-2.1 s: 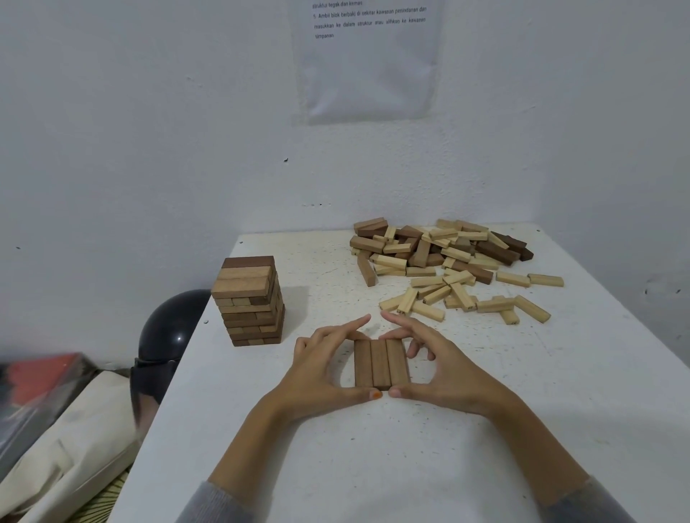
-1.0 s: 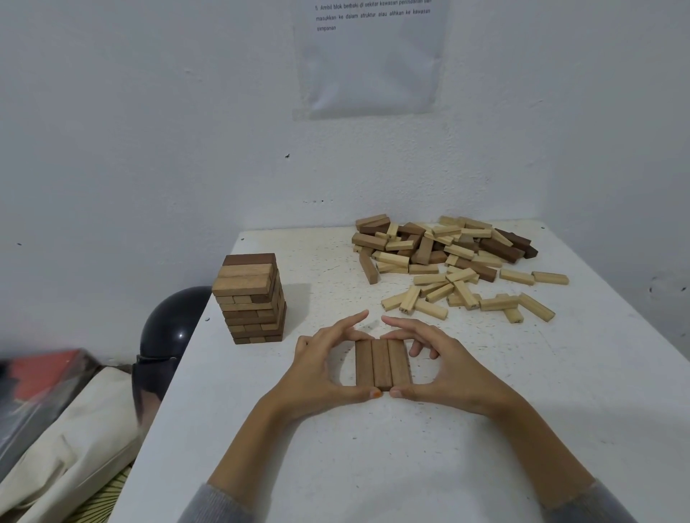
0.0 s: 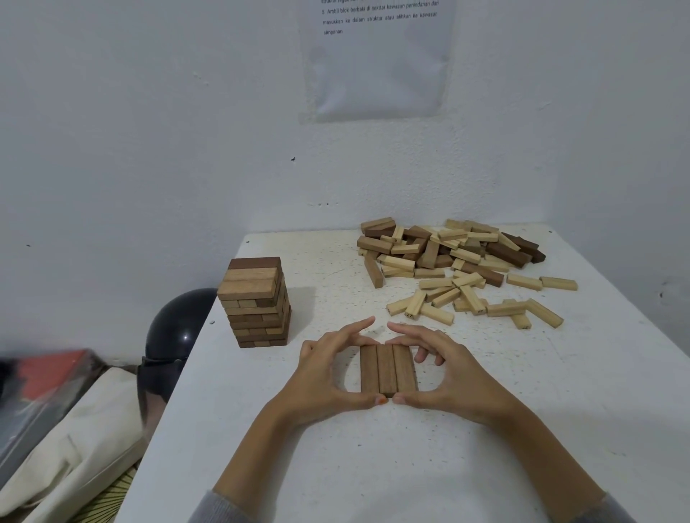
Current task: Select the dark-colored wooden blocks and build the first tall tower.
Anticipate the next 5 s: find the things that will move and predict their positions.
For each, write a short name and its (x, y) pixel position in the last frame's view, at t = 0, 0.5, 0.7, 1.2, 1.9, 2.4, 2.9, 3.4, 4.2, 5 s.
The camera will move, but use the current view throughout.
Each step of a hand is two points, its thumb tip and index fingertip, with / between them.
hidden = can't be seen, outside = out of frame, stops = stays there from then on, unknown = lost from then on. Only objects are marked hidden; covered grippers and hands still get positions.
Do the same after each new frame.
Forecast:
row of three brown wooden blocks: (387, 369) (385, 354) (374, 324) (279, 255) (244, 266) (247, 269) stops
left hand: (386, 397)/(372, 317) (381, 385)/(372, 300) (371, 358)/(360, 262) (275, 292)/(259, 190) (233, 285)/(233, 218) (238, 289)/(237, 224) (238, 291)/(239, 225) (199, 243)/(229, 240) (220, 245)/(248, 250) (217, 242)/(240, 245)
right hand: (391, 400)/(388, 321) (391, 392)/(390, 308) (382, 364)/(380, 272) (285, 292)/(284, 203) (240, 289)/(250, 223) (243, 292)/(251, 227) (240, 288)/(249, 227) (287, 252)/(290, 231) (255, 242)/(265, 244) (240, 297)/(251, 226)

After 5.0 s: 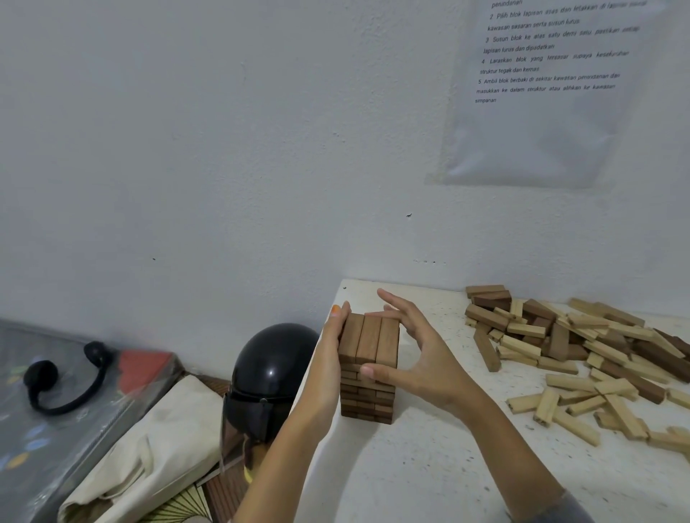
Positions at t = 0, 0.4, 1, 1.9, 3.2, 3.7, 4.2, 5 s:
medium brown wooden block: (487, 349) (487, 349) (487, 349) (487, 349) hidden (475, 331) (475, 290) (474, 295)
tan-brown wooden block: (560, 341) (560, 341) (560, 341) (560, 341) (564, 331) (566, 334) (551, 284) (573, 292)
left hand: (347, 308)/(370, 315) (344, 309)/(366, 314) (345, 319)/(365, 307) (347, 292)/(352, 264) (506, 335)/(491, 323) (485, 319)/(489, 313) (480, 284)/(486, 276) (481, 287)/(482, 278)
right hand: (361, 370)/(378, 292) (359, 369)/(386, 285) (392, 327)/(379, 317) (435, 321)/(426, 290) (548, 330)/(561, 326) (555, 339)/(572, 313) (531, 284)/(527, 273) (503, 296)/(515, 292)

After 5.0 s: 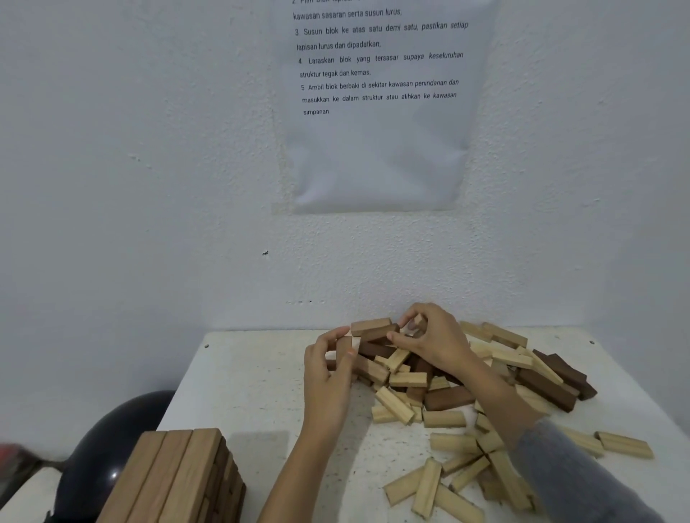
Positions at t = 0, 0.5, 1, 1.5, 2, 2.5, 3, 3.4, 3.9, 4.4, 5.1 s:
medium brown wooden block: (344, 350) (349, 377) (359, 486) outside outside outside outside outside outside outside outside
reddish-brown wooden block: (379, 333) (408, 357) (399, 482) outside outside outside outside outside outside outside outside
tan-brown wooden block: (446, 334) (459, 344) (454, 465) outside outside outside outside outside outside outside outside
left hand: (352, 338)/(352, 326) (346, 355)/(353, 335) (350, 471)/(368, 437) outside outside outside outside outside outside outside outside
right hand: (385, 336)/(398, 329) (417, 335)/(408, 327) (410, 444)/(396, 426) outside outside outside outside outside/(436, 515) outside outside outside

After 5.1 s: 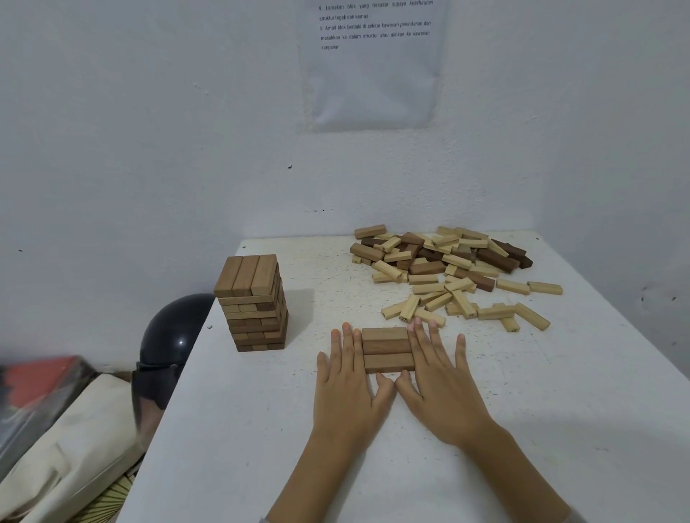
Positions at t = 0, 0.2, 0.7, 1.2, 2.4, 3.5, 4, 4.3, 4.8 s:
medium brown wooden block: (389, 362) (389, 363) (389, 362) (389, 362) (391, 354) (242, 266) (241, 276) stops
reddish-brown wooden block: (387, 347) (387, 346) (386, 347) (387, 347) (388, 336) (244, 251) (244, 262) stops
tan-brown wooden block: (385, 334) (385, 334) (385, 333) (386, 334) (385, 319) (245, 237) (246, 249) stops
left hand: (385, 373)/(355, 320) (380, 373)/(351, 318) (375, 362)/(375, 336) (373, 371)/(376, 348) (381, 369)/(367, 318) (227, 275)/(204, 234) (224, 283)/(211, 243) (225, 283)/(215, 246) (187, 254)/(212, 243)
right hand: (406, 370)/(415, 319) (407, 367)/(415, 317) (398, 366)/(396, 342) (399, 371)/(395, 344) (406, 364)/(405, 310) (256, 277)/(276, 224) (252, 284)/(271, 234) (252, 283)/(272, 238) (285, 251)/(292, 234)

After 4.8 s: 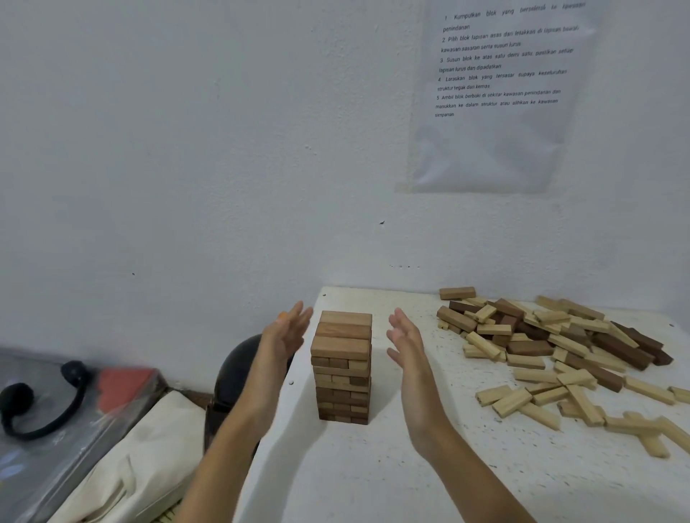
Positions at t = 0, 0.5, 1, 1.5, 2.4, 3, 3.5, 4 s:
dark brown wooden block: hidden hidden hidden hidden (533, 326) (520, 319) (512, 315) (483, 304)
dark reddish-brown wooden block: (530, 347) (530, 347) (530, 347) (530, 347) (530, 347) (535, 346) (537, 340) (565, 308)
left hand: (289, 316)/(309, 302) (309, 317)/(349, 317) (309, 317)/(351, 322) (292, 303)/(297, 284) (524, 349)/(536, 365) (523, 328)/(522, 320) (517, 323)/(511, 298) (477, 282)/(487, 275)
right hand: (388, 327)/(391, 302) (365, 321)/(353, 312) (363, 324)/(356, 312) (389, 319)/(385, 288) (583, 369)/(576, 361) (539, 351)/(525, 327) (541, 347)/(545, 318) (555, 283)/(539, 278)

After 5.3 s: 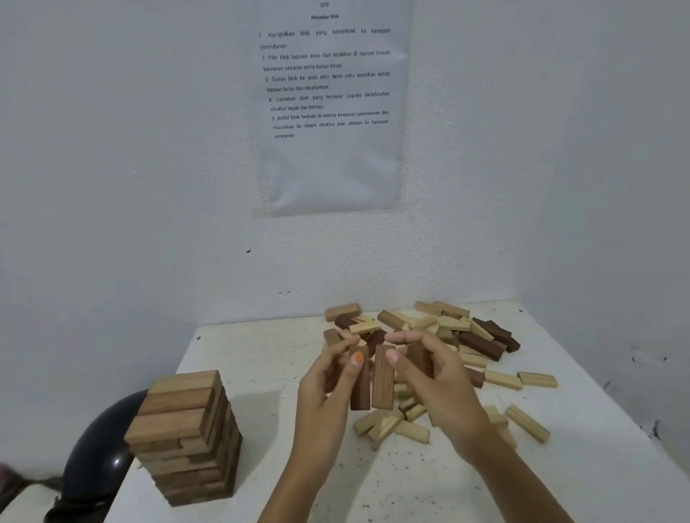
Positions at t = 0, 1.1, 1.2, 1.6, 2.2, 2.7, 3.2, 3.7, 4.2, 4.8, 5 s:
dark brown wooden block: (360, 380) (336, 515) (336, 519) (333, 517) (330, 508) (330, 509) (339, 456) (259, 374) (160, 376) (142, 400) (141, 399)
dark golden-brown wooden block: (383, 377) (357, 502) (357, 502) (355, 503) (353, 500) (352, 501) (364, 449) (287, 369) (189, 370) (173, 393) (172, 392)
dark reddish-brown wooden block: (418, 359) (381, 500) (381, 500) (379, 509) (372, 506) (371, 507) (383, 457) (304, 375) (208, 370) (193, 391) (191, 390)
left hand: (358, 357)/(364, 338) (333, 478)/(333, 462) (332, 475)/(330, 453) outside/(344, 444) outside/(340, 440) outside/(339, 440) (358, 490)/(351, 388) (280, 410)/(275, 314) (177, 398)/(182, 317) (156, 421)/(169, 340) (154, 420)/(169, 339)
right hand: (386, 354)/(385, 342) (370, 466)/(366, 443) (363, 474)/(359, 452) outside/(354, 437) outside/(352, 437) outside/(355, 438) (369, 505)/(362, 396) (283, 426)/(281, 318) (182, 407)/(184, 322) (160, 431)/(173, 342) (159, 428)/(172, 342)

